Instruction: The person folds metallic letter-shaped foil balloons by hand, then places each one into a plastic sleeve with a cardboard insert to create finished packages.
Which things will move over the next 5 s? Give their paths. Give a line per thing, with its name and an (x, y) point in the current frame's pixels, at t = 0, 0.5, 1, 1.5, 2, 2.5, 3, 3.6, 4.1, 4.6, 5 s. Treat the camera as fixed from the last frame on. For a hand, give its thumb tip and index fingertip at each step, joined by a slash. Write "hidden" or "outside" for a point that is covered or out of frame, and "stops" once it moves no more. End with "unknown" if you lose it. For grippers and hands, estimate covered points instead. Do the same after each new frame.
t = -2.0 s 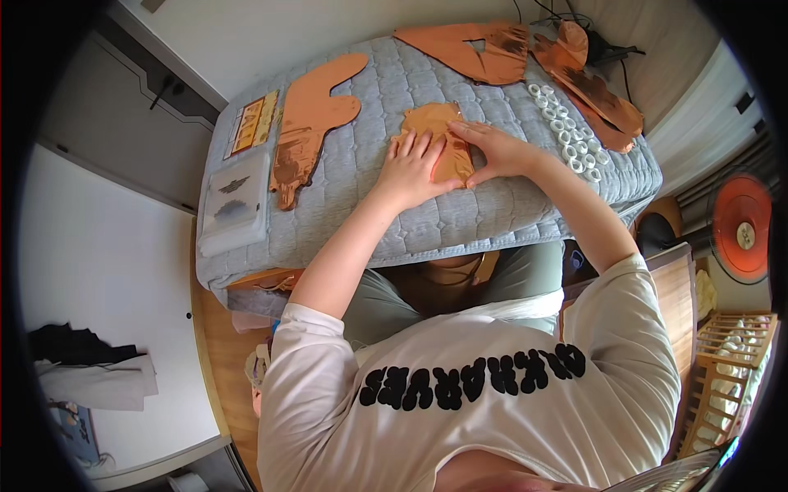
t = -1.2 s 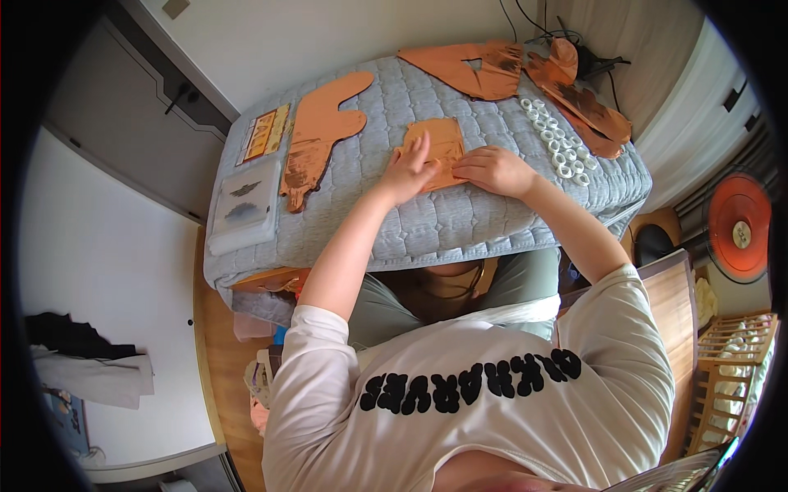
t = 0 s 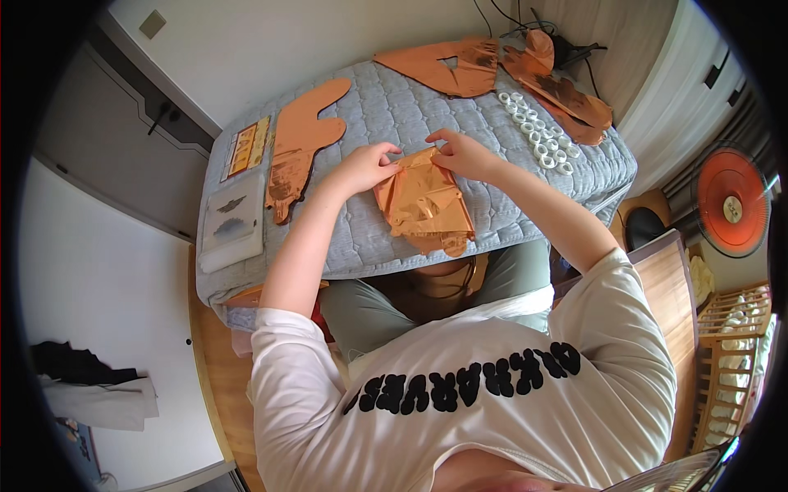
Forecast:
left hand: (398, 169)/(399, 155) (415, 178)/(417, 150) (419, 182)/(420, 153) (419, 181)/(422, 153) (420, 180)/(423, 151) (418, 179)/(421, 151) (420, 180)/(422, 151) (426, 184)/(423, 153) (408, 175)/(423, 155) (427, 178)/(438, 155) (429, 183)/(439, 153)
right hand: (435, 158)/(428, 141) (437, 158)/(430, 140) (450, 167)/(435, 158) (442, 170)/(430, 163) (445, 170)/(428, 162) (447, 171)/(432, 162) (443, 172)/(433, 164) (448, 186)/(432, 169) (447, 190)/(433, 175) (450, 191)/(434, 176) (455, 199)/(439, 184)

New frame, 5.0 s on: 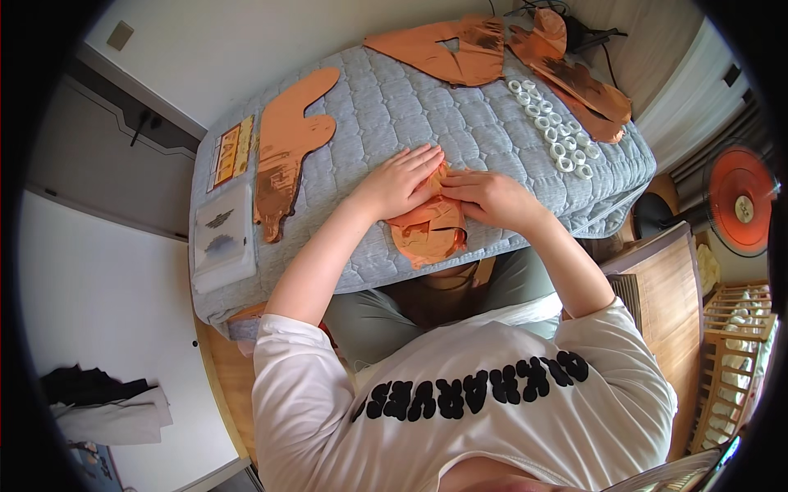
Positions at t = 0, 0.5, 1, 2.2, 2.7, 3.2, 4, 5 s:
copper foil balloon: (428, 216) (428, 216) (429, 217) (433, 193) (434, 194) (428, 183) stops
left hand: (432, 185)/(443, 152) (427, 181)/(441, 158) (432, 199)/(444, 157) (433, 199)/(435, 135) (438, 197)/(434, 136) (431, 183)/(435, 136) (433, 178)/(435, 132) (416, 168)/(408, 144)
right hand: (462, 206)/(444, 190) (462, 211)/(447, 194) (464, 222)/(452, 208) (472, 213)/(449, 198) (477, 209)/(456, 197) (455, 185)/(447, 177) (426, 164)/(430, 156) (439, 185)/(440, 177)

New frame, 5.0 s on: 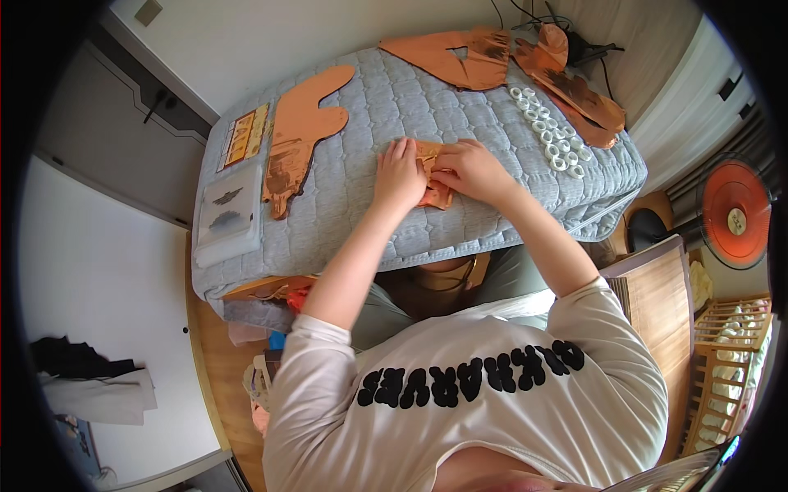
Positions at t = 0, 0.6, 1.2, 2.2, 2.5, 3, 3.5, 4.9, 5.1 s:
copper foil balloon: (431, 176) (434, 188) (435, 184) (427, 180) (426, 179) (425, 178) (424, 176) (420, 206) (418, 206)
left hand: (419, 162)/(413, 140) (429, 178)/(435, 149) (429, 177)/(439, 147) (406, 177)/(415, 142) (396, 207)/(399, 155) (399, 215)/(401, 156) (426, 228)/(426, 191) (400, 234)/(413, 224) (395, 235)/(407, 220)
right hand: (440, 177)/(441, 170) (446, 186)/(441, 175) (470, 204)/(455, 193) (439, 170)/(437, 165) (438, 171)/(436, 166) (439, 172)/(437, 166) (439, 172)/(437, 168) (454, 225)/(441, 212) (453, 222)/(441, 211)

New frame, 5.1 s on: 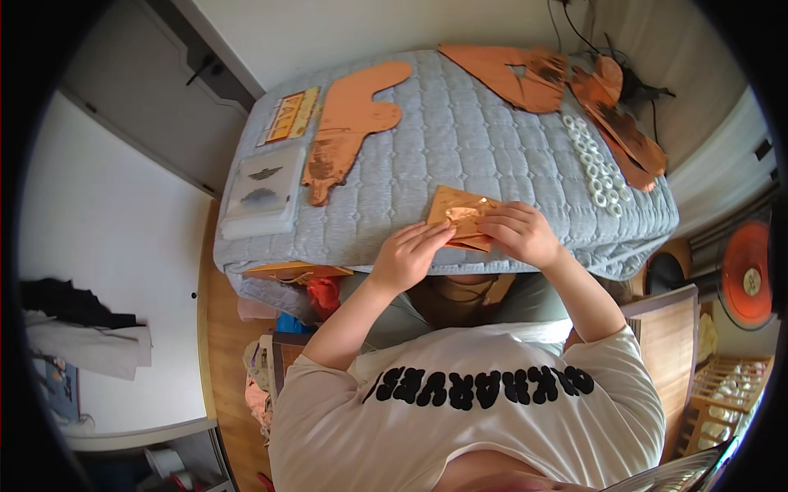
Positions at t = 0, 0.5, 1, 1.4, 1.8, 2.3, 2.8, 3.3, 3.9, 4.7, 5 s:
copper foil balloon: (462, 218) (512, 148) (499, 155) (496, 157) (492, 157) (489, 154) (637, 237) (686, 334) (704, 458) (558, 200) (503, 183)
cardboard insert card: (289, 116) (289, 116) (291, 115) (291, 116) (290, 114) (295, 110) (412, 121) (481, 185) (496, 190) stops
left hand: (434, 242)/(450, 230) (317, 112)/(311, 104) (316, 115)/(307, 116) (312, 113)/(308, 115) (307, 109)/(301, 106) (298, 100)/(289, 102) (375, 93)/(373, 108) (458, 165)/(446, 139) (609, 229)/(614, 216) (472, 211)/(475, 157) (466, 203)/(456, 153)
right hand: (493, 239)/(484, 226) (532, 155)/(527, 152) (524, 163)/(520, 158) (521, 163)/(516, 157) (517, 164)/(514, 161) (512, 160)/(509, 156) (628, 212)/(610, 221) unknown

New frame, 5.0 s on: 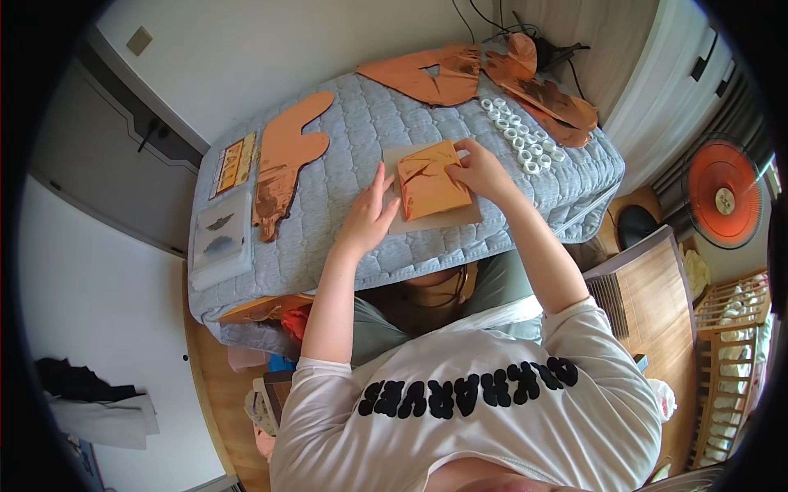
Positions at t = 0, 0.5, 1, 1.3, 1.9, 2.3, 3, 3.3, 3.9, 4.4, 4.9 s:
copper foil balloon: (433, 180) (434, 181) (433, 186) (438, 188) (439, 187) (425, 189) (421, 185) (421, 184) (418, 174) stops
clear plastic sleeve: (222, 240) (222, 240) (222, 240) (222, 240) (222, 240) (222, 240) (222, 240) (222, 240) (222, 240) (225, 238) (248, 203)
left hand: (402, 207)/(381, 163) (432, 191)/(424, 158) (436, 206)/(434, 166) (435, 219)/(438, 175) (434, 220)/(436, 177) (431, 219)/(426, 165) (409, 227)/(396, 162) (408, 233)/(395, 161) (218, 238)/(212, 234) (220, 247)/(218, 256) (266, 197)/(258, 212)
right hand: (449, 168)/(455, 150) (448, 170)/(453, 153) (439, 196)/(438, 156) (451, 216)/(437, 153) (444, 192)/(442, 142) (406, 198)/(420, 154) (409, 205)/(423, 160) stops

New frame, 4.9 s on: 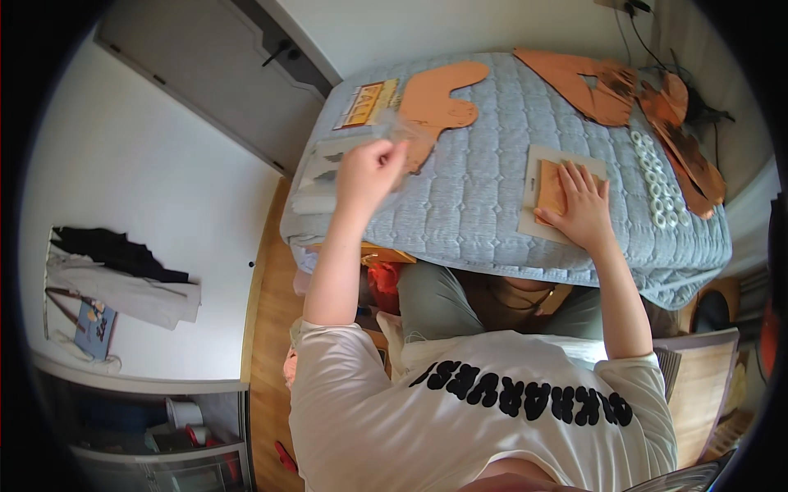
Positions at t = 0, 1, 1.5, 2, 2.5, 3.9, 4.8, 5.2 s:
copper foil balloon: (560, 191) (560, 191) (560, 191) (560, 191) (560, 191) (557, 187) (537, 185) (514, 188)
cardboard insert card: (563, 196) (563, 196) (563, 196) (563, 196) (563, 196) (570, 190) (551, 186) (527, 186)
clear plastic sleeve: (382, 148) (470, 191) (471, 190) (471, 190) (470, 188) (488, 181) (484, 182) (482, 183)
left hand: (405, 149)/(390, 160) (521, 217)/(513, 171) (513, 194)/(506, 166) (501, 187)/(501, 169) (498, 176)/(499, 163) (528, 171)/(522, 150) (513, 170)/(510, 146) (513, 189)/(514, 152)
right hand: (542, 212)/(565, 166) (532, 187)/(559, 150) (538, 177)/(558, 150) unknown

